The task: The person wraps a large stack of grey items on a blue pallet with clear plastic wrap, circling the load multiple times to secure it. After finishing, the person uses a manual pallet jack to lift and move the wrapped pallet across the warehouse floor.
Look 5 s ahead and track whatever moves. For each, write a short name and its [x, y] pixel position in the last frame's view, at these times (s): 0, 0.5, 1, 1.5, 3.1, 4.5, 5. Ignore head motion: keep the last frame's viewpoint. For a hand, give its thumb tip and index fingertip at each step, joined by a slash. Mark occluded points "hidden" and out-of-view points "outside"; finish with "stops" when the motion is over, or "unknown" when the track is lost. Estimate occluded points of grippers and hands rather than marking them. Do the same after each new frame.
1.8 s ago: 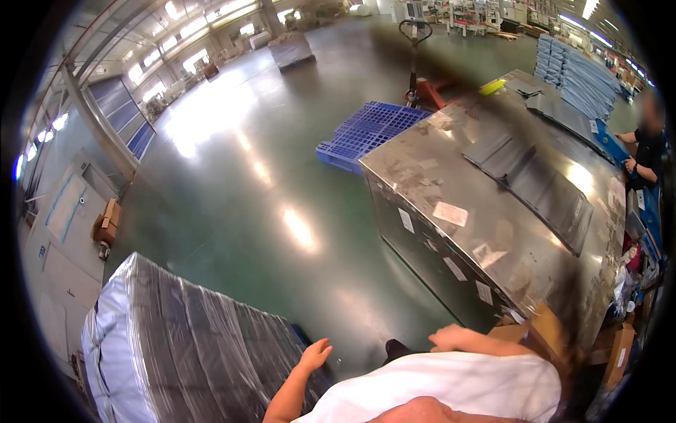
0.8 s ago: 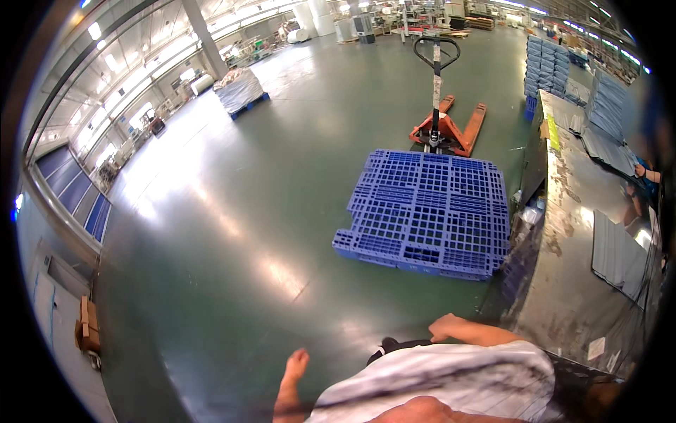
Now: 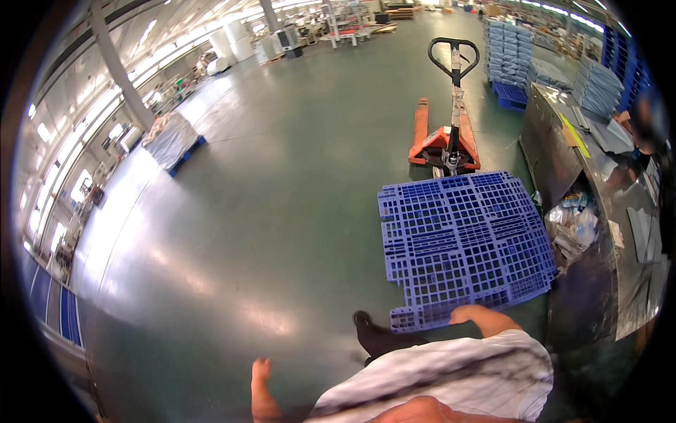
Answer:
orange manual pallet jack: [446, 146] [446, 146] [446, 146] [444, 151] [434, 150] [362, 133] [339, 147]
left hand: [267, 360]/[265, 358] [263, 281]/[261, 283] [262, 160]/[259, 163] [328, 106]/[329, 107] [347, 79]/[355, 83] [260, 116]/[262, 115] [227, 163]/[229, 162]
right hand: [450, 326]/[454, 322] [394, 199]/[396, 197] [416, 77]/[426, 79] [439, 59]/[439, 63] [367, 95]/[369, 95] [232, 152]/[231, 157] [201, 186]/[201, 187]

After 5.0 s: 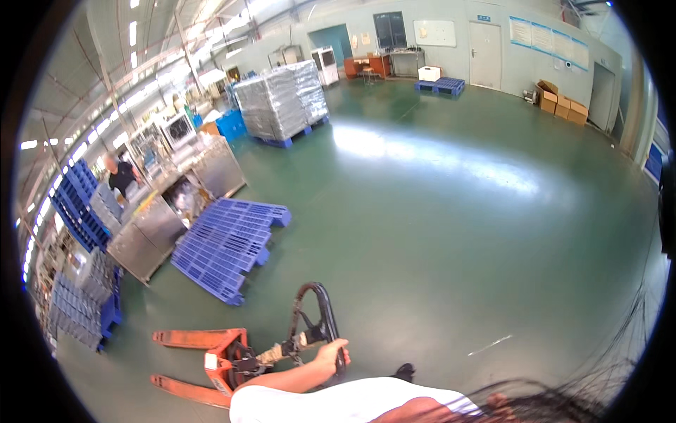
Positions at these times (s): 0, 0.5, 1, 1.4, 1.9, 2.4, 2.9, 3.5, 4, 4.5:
orange manual pallet jack: [222, 366] [304, 282] [352, 193] [372, 157] [390, 132] [405, 112] [439, 108] [464, 97] [490, 86] [510, 83]
left hand: [344, 339]/[341, 344] [384, 244]/[383, 250] [390, 192]/[395, 194] [390, 161]/[396, 161] [396, 128]/[398, 132] [411, 106]/[410, 111] [444, 99]/[444, 100] [482, 95]/[478, 95] [517, 87]/[515, 90] [528, 81]/[529, 80]
right hand: [486, 395]/[488, 395] [527, 327]/[528, 331] [491, 175]/[491, 177] [509, 207]/[512, 212] [480, 121]/[479, 122] [507, 140]/[509, 144] [510, 110]/[510, 111] [501, 90]/[499, 89] [505, 83]/[504, 82] [524, 75]/[522, 73]

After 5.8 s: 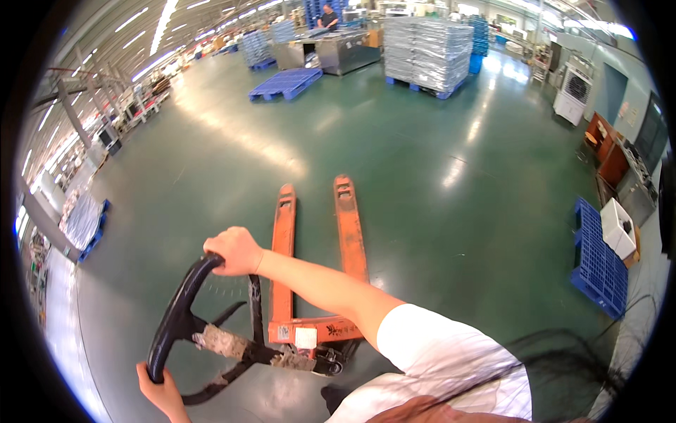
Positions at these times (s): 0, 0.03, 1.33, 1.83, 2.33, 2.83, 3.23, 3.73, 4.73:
orange manual pallet jack: [311, 330] [307, 331] [166, 268] [105, 240] [87, 233] [101, 201] [107, 177] [115, 147] [126, 110]
left hand: [159, 370]/[149, 367] [155, 368]/[148, 366] [115, 205]/[114, 203] [108, 162]/[107, 160] [112, 146]/[112, 141] [104, 138]/[104, 134] [107, 129]/[107, 126] [119, 112]/[118, 110] [132, 93]/[132, 91]
right hand: [215, 265]/[214, 254] [213, 265]/[212, 254] [153, 198]/[157, 192] [103, 191]/[103, 188] [74, 202]/[72, 201] [81, 179]/[80, 180] [109, 132]/[110, 130] [119, 115]/[120, 112] [125, 101]/[125, 101]

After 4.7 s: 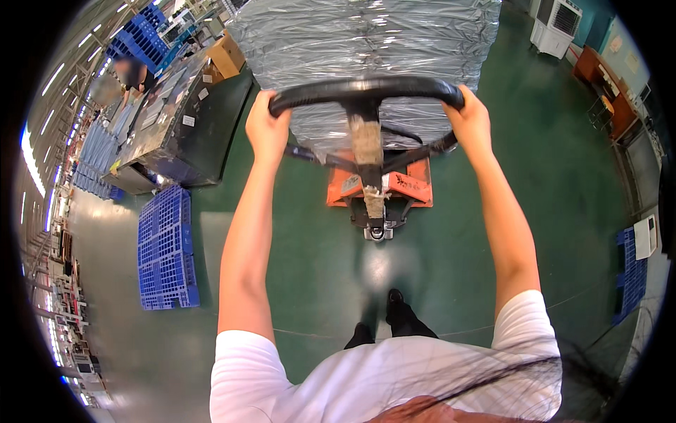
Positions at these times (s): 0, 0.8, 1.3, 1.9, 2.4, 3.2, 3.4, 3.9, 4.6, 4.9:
orange manual pallet jack: [378, 188] [353, 154] [351, 117] [370, 111] [353, 95] [375, 154] [378, 152] [366, 153] [385, 128] [392, 124]
plastic-wrapped grey stack on blue pallet: [364, 58] [364, 58] [364, 58] [364, 58] [364, 58] [361, 74] [365, 71] [349, 68] [377, 83] [383, 86]
left hand: [287, 107]/[276, 98] [303, 45]/[294, 40] [299, 7]/[294, 7] outside [248, 199]/[233, 165] [339, 390]/[341, 371] [335, 393]/[341, 371] [312, 369]/[312, 351] [330, 376]/[333, 361] [345, 374]/[343, 360]
right hand: [446, 105]/[454, 98] [440, 51]/[449, 48] [429, 8]/[433, 10] outside [478, 173]/[489, 164] [367, 399]/[375, 370] [371, 401]/[376, 375] [375, 379]/[384, 359] [401, 387]/[407, 371] [394, 379]/[401, 365]

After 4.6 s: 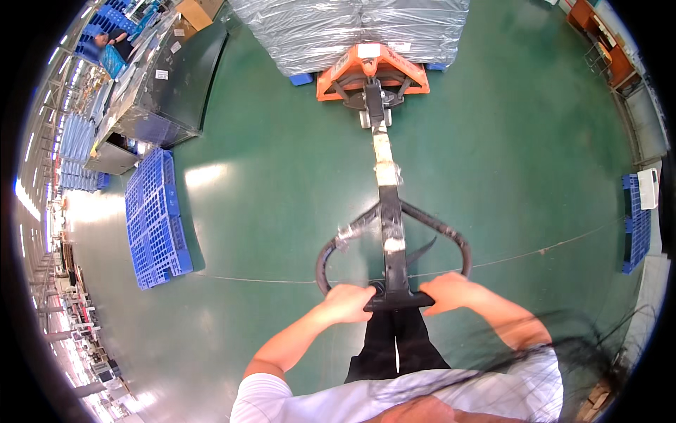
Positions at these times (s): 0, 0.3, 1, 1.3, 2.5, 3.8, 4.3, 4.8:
orange manual pallet jack: [372, 72] [374, 64] [402, 38] [464, 31] [524, 56] [566, 182] [583, 289] [549, 387]
plastic-wrapped grey stack on blue pallet: [357, 30] [360, 27] outside outside outside [562, 13] [641, 130] [643, 320]
left hand: [367, 314]/[366, 300] [376, 309]/[372, 296] [424, 267]/[421, 254] [501, 235]/[493, 224] [526, 205]/[523, 197] [525, 334]/[522, 324] [513, 394]/[508, 387] outside
right hand: [429, 311]/[432, 296] [420, 305]/[423, 290] [464, 259]/[464, 246] [540, 221]/[541, 206] [561, 200]/[557, 187] [554, 318]/[552, 301] [539, 376]/[541, 364] outside/[519, 414]

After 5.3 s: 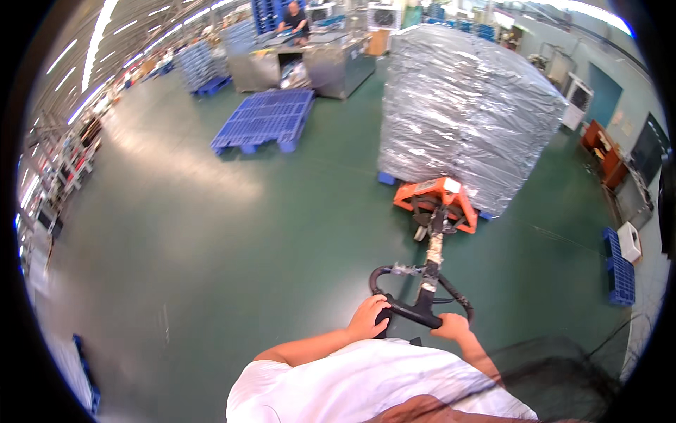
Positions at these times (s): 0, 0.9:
orange manual pallet jack: [439, 203] [393, 235]
plastic-wrapped grey stack on blue pallet: [463, 118] [425, 149]
left hand: [389, 321]/[388, 308] outside
right hand: [433, 333]/[441, 325] [426, 350]/[428, 352]

